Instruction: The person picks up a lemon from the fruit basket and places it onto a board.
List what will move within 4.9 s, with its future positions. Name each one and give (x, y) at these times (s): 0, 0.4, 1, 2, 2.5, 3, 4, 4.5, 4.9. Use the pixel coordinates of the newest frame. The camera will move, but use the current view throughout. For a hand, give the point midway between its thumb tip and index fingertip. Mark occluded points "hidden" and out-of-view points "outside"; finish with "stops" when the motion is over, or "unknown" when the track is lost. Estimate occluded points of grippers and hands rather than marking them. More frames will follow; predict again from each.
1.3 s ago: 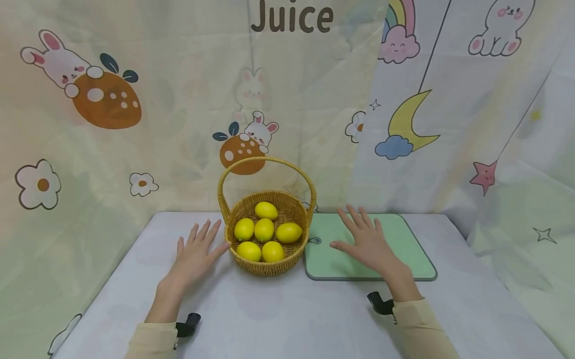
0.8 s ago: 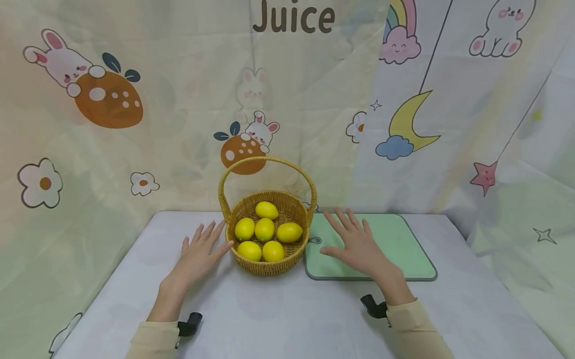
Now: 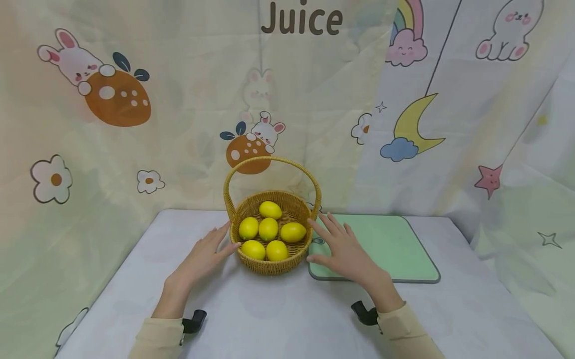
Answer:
yellow lemon: (293, 232) (293, 232) (293, 232) (285, 233) (285, 233) (284, 232) (288, 225) (301, 217) (312, 217)
right hand: (310, 240) (299, 244) (283, 240) (284, 233) (286, 233) (285, 232) (286, 228) (299, 221) (309, 221)

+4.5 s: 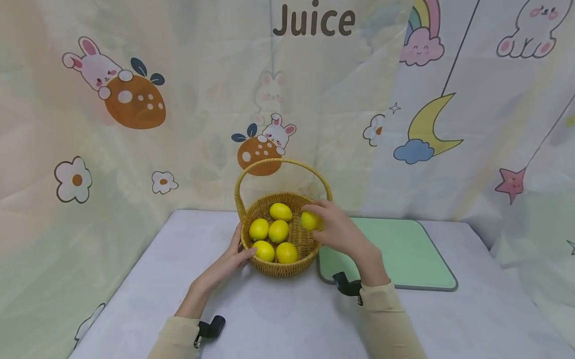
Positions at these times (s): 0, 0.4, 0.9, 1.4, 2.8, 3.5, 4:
yellow lemon: (312, 219) (322, 220) (341, 226) (340, 225) (337, 230) (341, 235) (343, 240)
right hand: (309, 223) (319, 224) (339, 229) (339, 225) (340, 229) (340, 224) (340, 217)

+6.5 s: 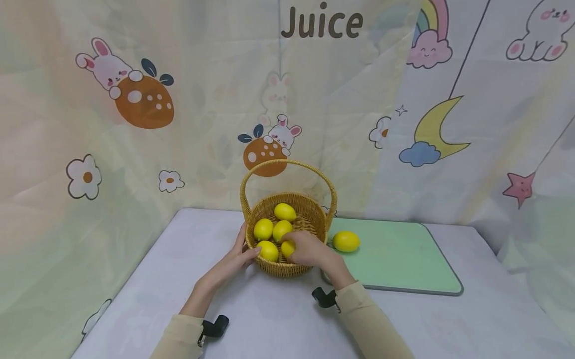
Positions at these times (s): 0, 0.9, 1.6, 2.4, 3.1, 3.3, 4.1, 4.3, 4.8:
yellow lemon: (290, 249) (304, 236) (332, 235) (342, 254) (346, 261) stops
right hand: (287, 251) (304, 240) (331, 239) (344, 256) (348, 261) (346, 259) (344, 252) (335, 250) (313, 241)

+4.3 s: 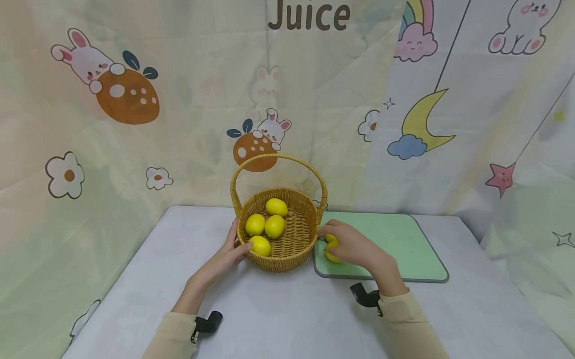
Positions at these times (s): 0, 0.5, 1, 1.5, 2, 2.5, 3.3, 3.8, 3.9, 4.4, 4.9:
yellow lemon: (274, 226) (274, 226) (274, 226) (274, 226) (274, 232) (277, 235) (293, 228) (318, 215) (322, 214) (339, 208) (339, 208)
right hand: (326, 244) (305, 235) (288, 235) (280, 232) (276, 233) (277, 236) (294, 232) (318, 219) (323, 219) (339, 212) (338, 211)

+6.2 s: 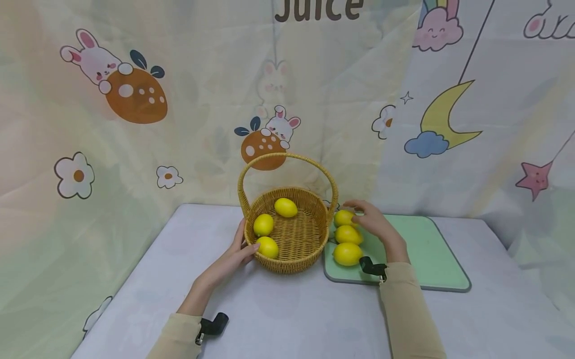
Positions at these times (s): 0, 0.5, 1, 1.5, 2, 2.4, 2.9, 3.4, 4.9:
yellow lemon: (267, 247) (267, 247) (267, 247) (267, 247) (267, 247) (266, 247) (272, 247) (278, 245) (351, 214)
right hand: (351, 212) (352, 204) (342, 213) (311, 224) (278, 241) (267, 248) (269, 251) (274, 250) (351, 215)

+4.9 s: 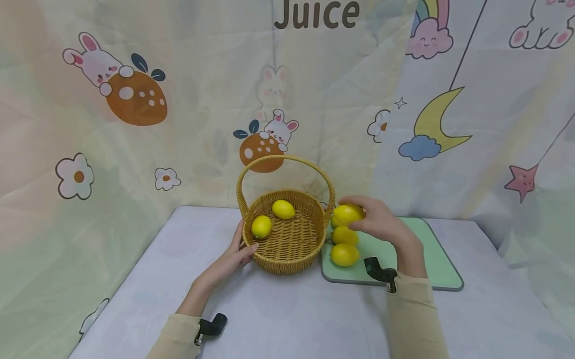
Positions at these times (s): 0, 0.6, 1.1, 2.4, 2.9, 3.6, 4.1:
yellow lemon: (348, 214) (365, 218) (367, 230) stops
right hand: (347, 216) (366, 220) (369, 230) (351, 215) (317, 224) (279, 224) (261, 227)

